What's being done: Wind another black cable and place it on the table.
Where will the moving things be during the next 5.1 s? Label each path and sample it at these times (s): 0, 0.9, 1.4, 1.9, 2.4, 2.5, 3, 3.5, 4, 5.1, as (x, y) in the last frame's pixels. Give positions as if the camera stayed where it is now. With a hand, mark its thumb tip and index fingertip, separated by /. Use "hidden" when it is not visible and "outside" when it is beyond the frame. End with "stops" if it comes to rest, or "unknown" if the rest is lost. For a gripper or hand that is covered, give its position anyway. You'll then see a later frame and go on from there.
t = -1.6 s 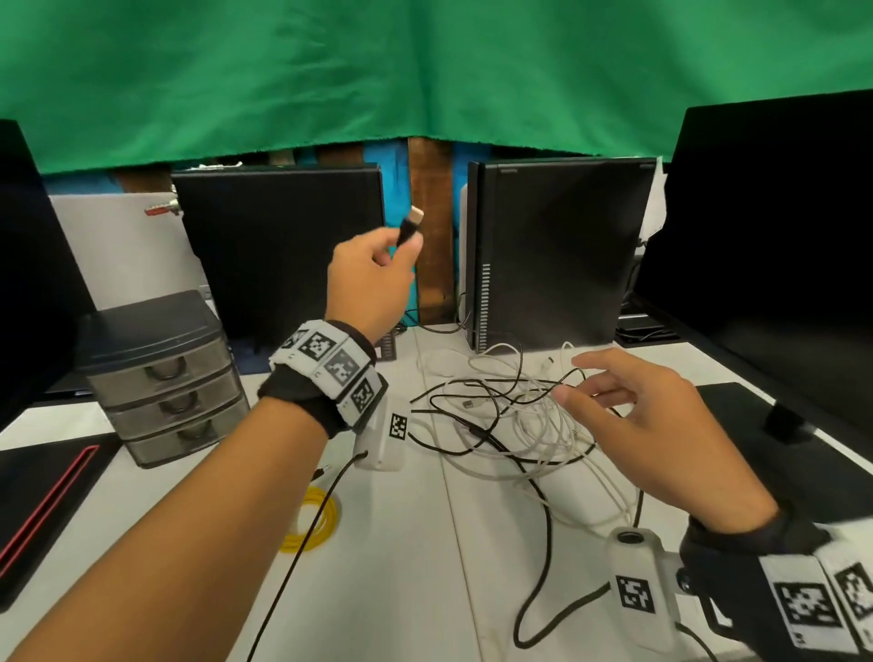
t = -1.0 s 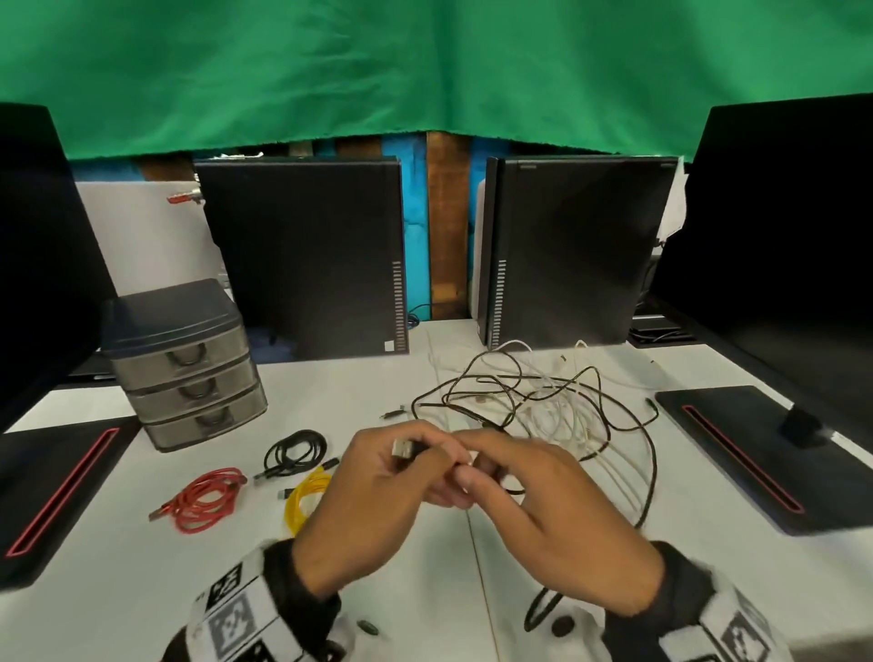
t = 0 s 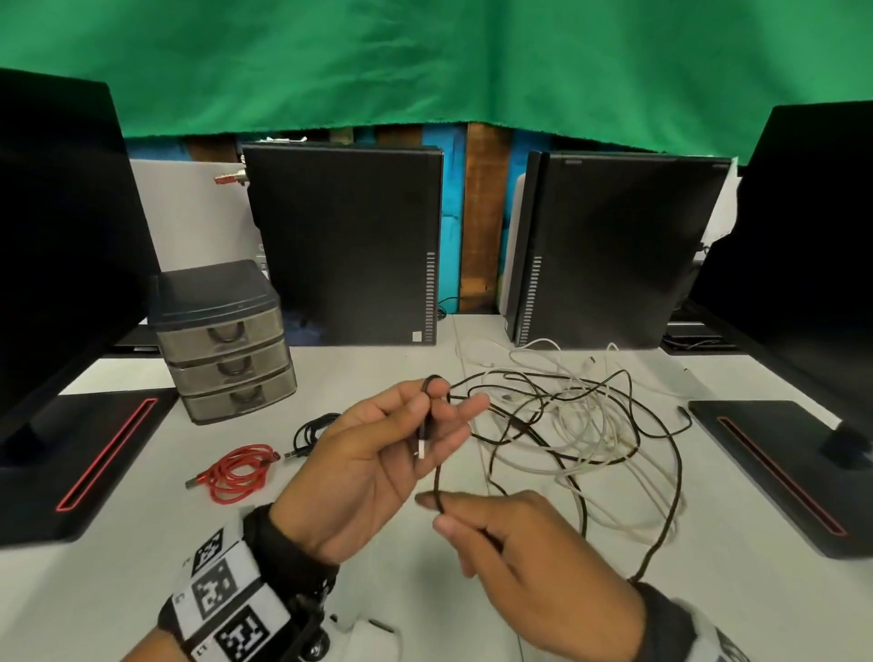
thin black USB cable: (439, 457) (480, 490) (430, 440) (506, 473) (424, 442) (454, 451) (440, 406) (438, 459) (440, 410) (402, 372)
left hand: (431, 394)/(455, 396) (453, 420)/(472, 478) (410, 378)/(437, 418) (490, 453)/(527, 510) (429, 390)/(452, 431) (464, 437)/(479, 469) (422, 390)/(478, 400) (433, 432)/(445, 480) (419, 398)/(472, 391) (411, 376)/(440, 407)
right hand: (438, 523)/(410, 510) (509, 487)/(486, 497) (440, 528)/(407, 522) (564, 439)/(532, 435) (451, 529)/(449, 541) (486, 497)/(471, 508) (464, 485)/(430, 463) (477, 499)/(468, 512) (453, 495)/(485, 542) (460, 524)/(432, 540)

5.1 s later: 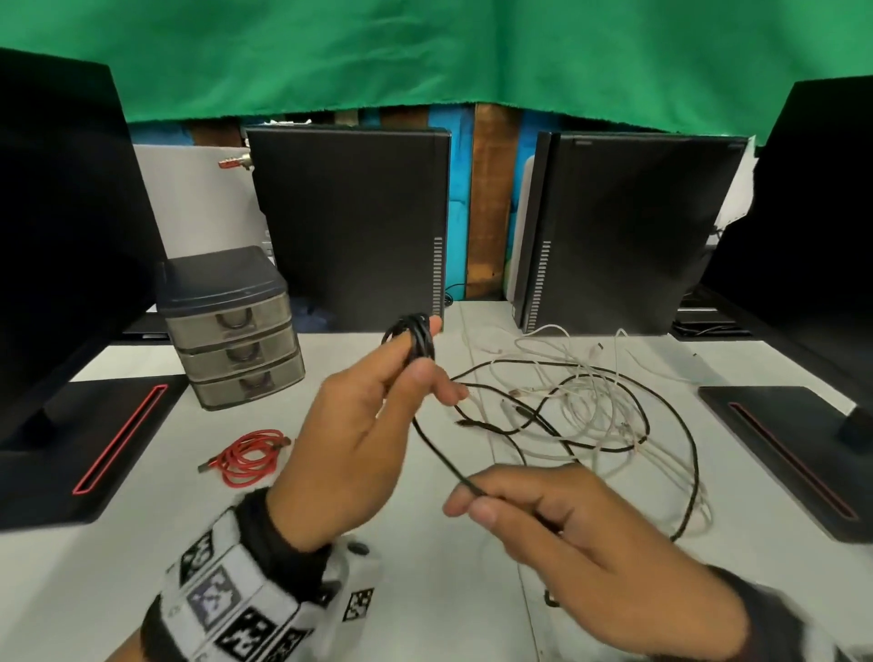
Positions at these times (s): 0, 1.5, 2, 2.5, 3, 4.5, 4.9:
thin black USB cable: (416, 355) (454, 370) (496, 440) (456, 493) (469, 482) (467, 490) (480, 456)
left hand: (425, 359)/(454, 391) (427, 363)/(494, 354) (486, 419)/(504, 488) (459, 368)/(456, 476) (454, 378)/(461, 464) (488, 424)/(474, 456) (466, 412)/(466, 447)
right hand: (476, 505)/(448, 522) (516, 436)/(485, 416) (521, 461)/(495, 467) (484, 472)/(471, 485) (494, 447)/(465, 450) (480, 466)/(496, 478) (534, 422)/(517, 451)

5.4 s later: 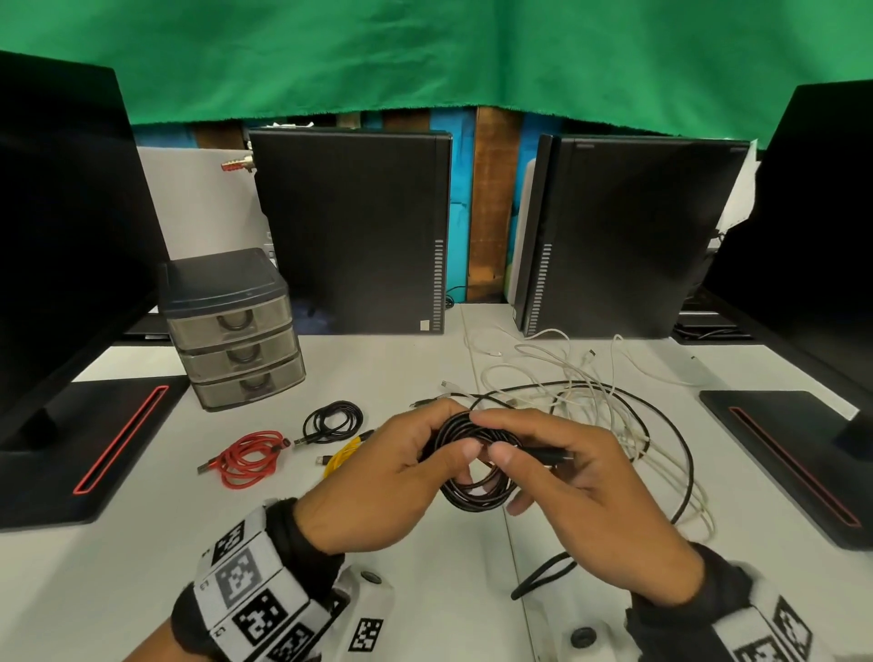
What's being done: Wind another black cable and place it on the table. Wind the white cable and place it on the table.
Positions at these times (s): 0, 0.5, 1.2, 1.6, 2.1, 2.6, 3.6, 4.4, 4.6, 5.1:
thin black USB cable: (476, 463) (449, 468) (370, 389) (419, 416) (393, 422) (416, 428) (414, 409) (408, 393) (407, 386) (392, 390)
thick black braided cable: (621, 396) (621, 396) (621, 396) (621, 396) (621, 396) (621, 396) (621, 396) (621, 396) (621, 396) (579, 478)
left hand: (476, 440)/(486, 437) (453, 435)/(451, 448) (371, 369)/(365, 390) (425, 407)/(427, 404) (388, 410)/(387, 412) (420, 421)/(415, 423) (429, 393)/(417, 391) (446, 429)/(419, 390) (437, 415)/(404, 400) (487, 406)/(461, 405)
right hand: (497, 453)/(472, 422) (484, 463)/(447, 450) (462, 475)/(442, 461) (468, 478)/(450, 463) (471, 473)/(455, 458) (476, 469)/(461, 453) (542, 428)/(517, 407) (542, 425)/(516, 403) (557, 415)/(531, 393) (627, 369)/(603, 349)

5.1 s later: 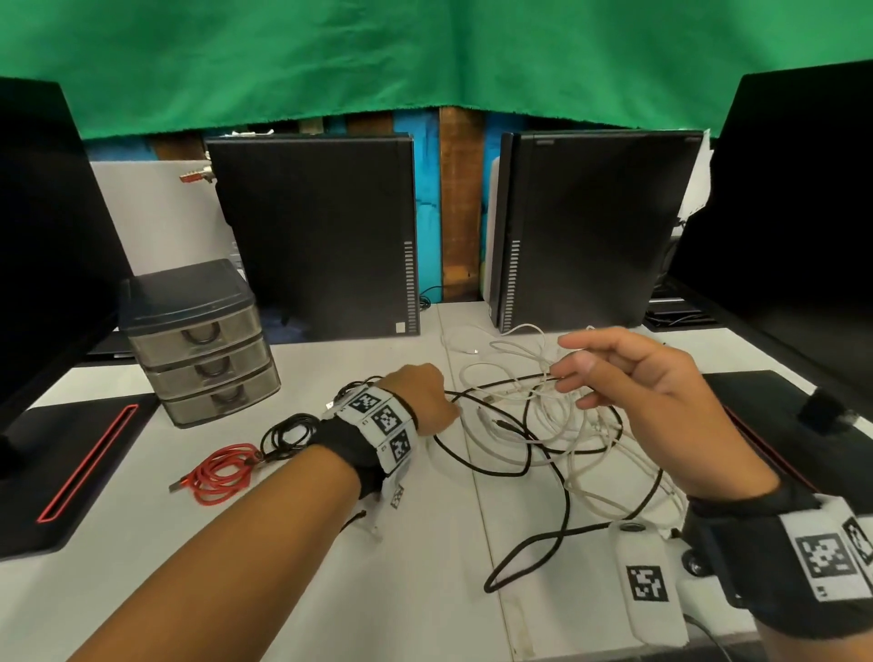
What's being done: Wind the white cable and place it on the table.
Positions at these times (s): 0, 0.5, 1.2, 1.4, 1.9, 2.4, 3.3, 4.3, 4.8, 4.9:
white USB cable: (532, 423) (532, 423) (532, 423) (532, 423) (532, 423) (581, 415) (498, 381) (424, 417) (328, 377) (337, 379)
thick black braided cable: (539, 471) (558, 475) (565, 480) (560, 472) (565, 470) (548, 473) stops
left hand: (460, 405)/(435, 405) (485, 429)/(489, 429) (570, 429)/(553, 428) (567, 485)/(550, 497) (552, 438)/(542, 453) (542, 442)/(549, 428) (457, 375)/(480, 401) (439, 409)/(460, 458) (356, 340)/(406, 332) (393, 361)/(433, 344)
right hand: (583, 360)/(560, 342) (560, 371)/(541, 355) (597, 352)/(575, 337) (595, 354)/(576, 340) (578, 367)/(563, 355) (599, 355)/(582, 344) (539, 387)/(522, 384) (502, 401)/(479, 405) (409, 483)/(371, 465) (406, 501)/(381, 480)

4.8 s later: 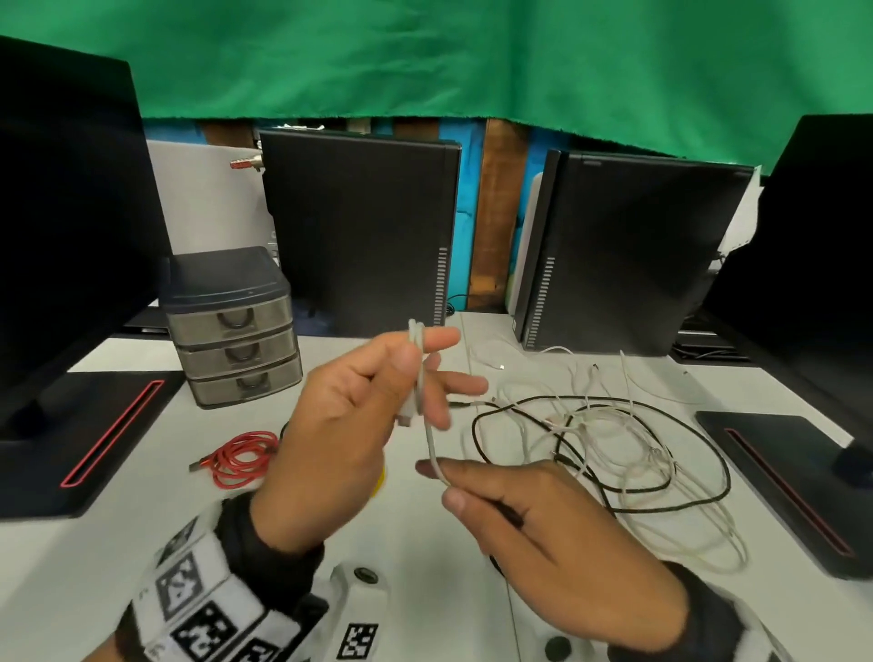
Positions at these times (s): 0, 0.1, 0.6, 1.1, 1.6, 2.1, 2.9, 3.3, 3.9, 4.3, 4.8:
white USB cable: (417, 382) (431, 384) (465, 416) (438, 376) (463, 430) (425, 365) (439, 453) (434, 375) (446, 497) (480, 510) (483, 466)
left hand: (416, 344)/(466, 341) (447, 368)/(489, 356) (448, 384)/(512, 430) (446, 388)/(480, 390) (460, 453)/(511, 410) (410, 374)/(477, 328) (418, 412)/(511, 441) (444, 394)/(471, 418) (465, 392)/(468, 544) (485, 419)/(490, 451) (456, 407)/(472, 435)
right hand: (448, 493)/(409, 470) (446, 512)/(418, 486) (551, 411)/(527, 400) (462, 519)/(424, 502) (536, 402)/(519, 400) (475, 444)/(453, 435) (509, 431)/(480, 419) (424, 543)/(413, 544) (414, 519)/(421, 516) (468, 467)/(473, 470) (466, 444)/(485, 418)

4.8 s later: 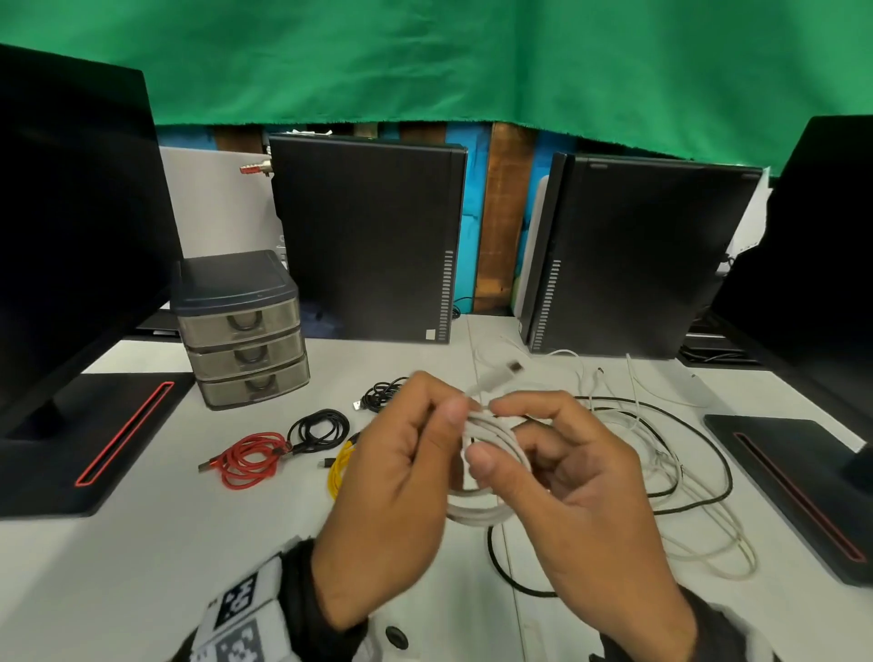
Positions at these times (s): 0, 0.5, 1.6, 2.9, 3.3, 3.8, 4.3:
white USB cable: (487, 467) (509, 436) (494, 451) (415, 415) (404, 403) (426, 433) (414, 444)
left hand: (460, 409)/(477, 437) (456, 406)/(484, 391) (499, 449)/(479, 365) (417, 407)/(427, 356) (395, 374)/(419, 367) (371, 354)/(373, 334) (398, 383)/(402, 368)
right hand: (470, 445)/(489, 420) (549, 415)/(542, 362) (526, 425)/(498, 368) (443, 389)/(430, 367) (426, 376)/(409, 358) (448, 416)/(435, 423) (480, 397)/(463, 400)

